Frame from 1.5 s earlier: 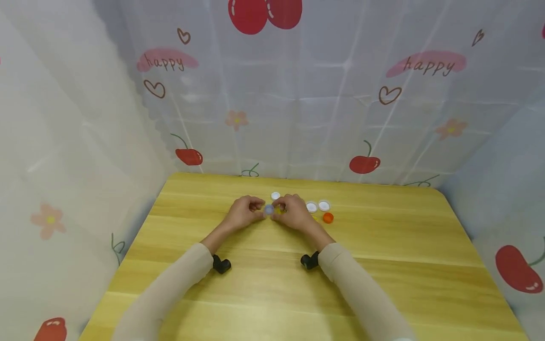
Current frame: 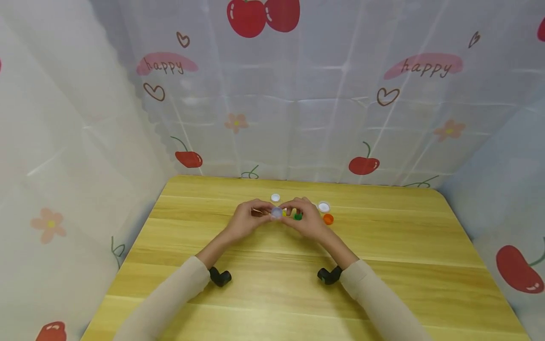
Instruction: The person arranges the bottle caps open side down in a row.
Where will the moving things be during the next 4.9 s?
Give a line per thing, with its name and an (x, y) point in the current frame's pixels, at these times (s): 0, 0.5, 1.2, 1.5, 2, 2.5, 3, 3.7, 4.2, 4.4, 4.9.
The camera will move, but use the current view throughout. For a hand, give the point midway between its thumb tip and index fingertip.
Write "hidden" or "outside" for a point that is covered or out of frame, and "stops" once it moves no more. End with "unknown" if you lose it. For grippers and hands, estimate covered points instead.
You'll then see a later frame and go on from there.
lavender bottle cap: (277, 213) (288, 220) (292, 225) (292, 227) (291, 228) (291, 228) (292, 233) (293, 233) (290, 232) (290, 232) (278, 248)
left hand: (277, 214) (287, 221) (290, 225) (290, 229) (289, 230) (289, 234) (290, 237) (291, 235) (291, 235) (290, 235) (280, 251)
right hand: (280, 215) (292, 223) (295, 227) (296, 229) (296, 230) (299, 225) (297, 234) (296, 234) (295, 234) (295, 235) (281, 251)

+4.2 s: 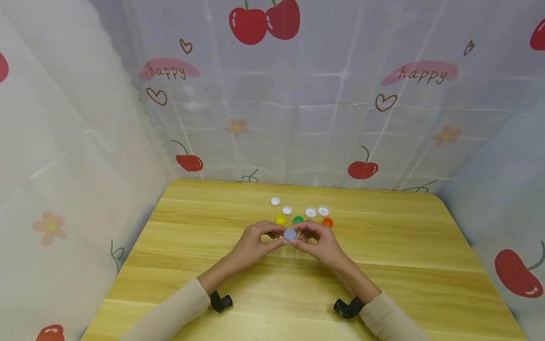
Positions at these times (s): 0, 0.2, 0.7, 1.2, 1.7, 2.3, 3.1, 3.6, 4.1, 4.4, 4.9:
lavender bottle cap: (290, 235) (290, 235) (278, 251) (260, 251) (255, 253) stops
left hand: (290, 238) (290, 238) (280, 254) (262, 253) (257, 255) (256, 258) (273, 221) (280, 220) (281, 222) (281, 222) (284, 226)
right hand: (295, 238) (294, 238) (281, 254) (263, 254) (258, 255) (256, 256) (283, 222) (284, 221) (284, 222) (283, 222) (286, 227)

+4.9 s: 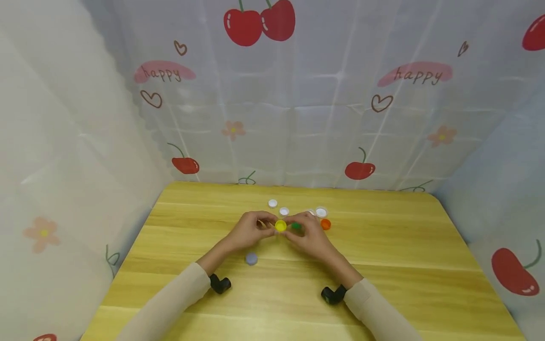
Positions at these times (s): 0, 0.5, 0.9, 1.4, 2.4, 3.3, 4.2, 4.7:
plain yellow bottle cap: (280, 225) (285, 242) (287, 243) (288, 246) (289, 247) (288, 247) (269, 254) (266, 259)
left hand: (281, 228) (285, 243) (287, 245) (285, 247) (287, 249) (287, 251) (270, 258) (268, 262)
right hand: (283, 229) (288, 243) (290, 246) (292, 248) (296, 246) (292, 249) (272, 259) (269, 262)

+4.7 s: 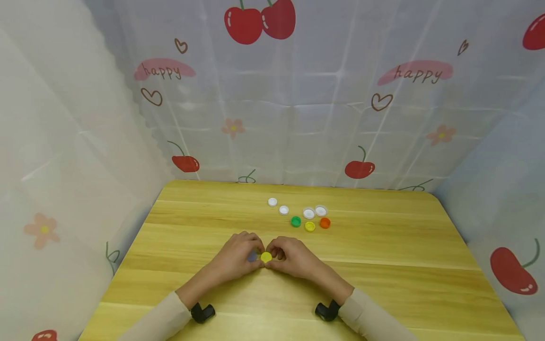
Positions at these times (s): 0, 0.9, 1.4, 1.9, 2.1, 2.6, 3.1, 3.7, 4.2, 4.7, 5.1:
green bottle cap: (295, 222) (295, 222) (296, 222) (298, 224) (298, 224) (296, 224) (297, 223) (297, 225) (296, 229) (295, 231) (295, 236)
left hand: (267, 260) (286, 238) (295, 223) (298, 225) (298, 225) (297, 226) (296, 225) (293, 227) (292, 233) (293, 233) (293, 239)
right hand: (269, 261) (288, 241) (301, 224) (300, 225) (300, 227) (298, 227) (301, 224) (301, 228) (301, 232) (303, 228) (302, 238)

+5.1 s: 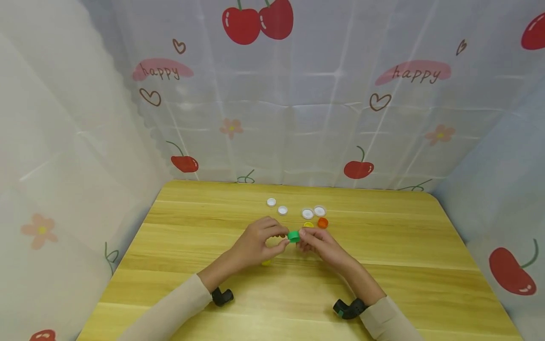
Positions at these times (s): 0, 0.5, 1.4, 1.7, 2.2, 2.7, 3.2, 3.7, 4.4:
green bottle cap: (294, 236) (292, 239) (291, 238) (288, 247) (281, 259) stops
left hand: (291, 239) (292, 242) (291, 241) (288, 249) (282, 261) (281, 262) (282, 259) (297, 234) (309, 227)
right hand: (300, 238) (299, 241) (295, 241) (291, 250) (283, 262) (283, 264) (286, 259) (308, 233) (312, 230)

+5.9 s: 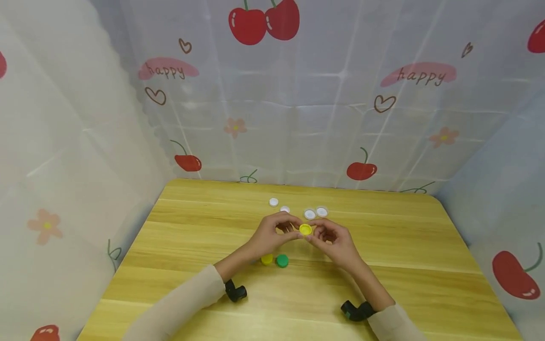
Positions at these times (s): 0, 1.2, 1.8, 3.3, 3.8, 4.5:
yellow bottle cap with printed top: (306, 229) (300, 240) (296, 237) (299, 239) (299, 246) (299, 260)
left hand: (305, 231) (296, 240) (293, 238) (298, 242) (298, 248) (300, 262)
right hand: (310, 232) (305, 242) (306, 238) (303, 242) (303, 249) (301, 264)

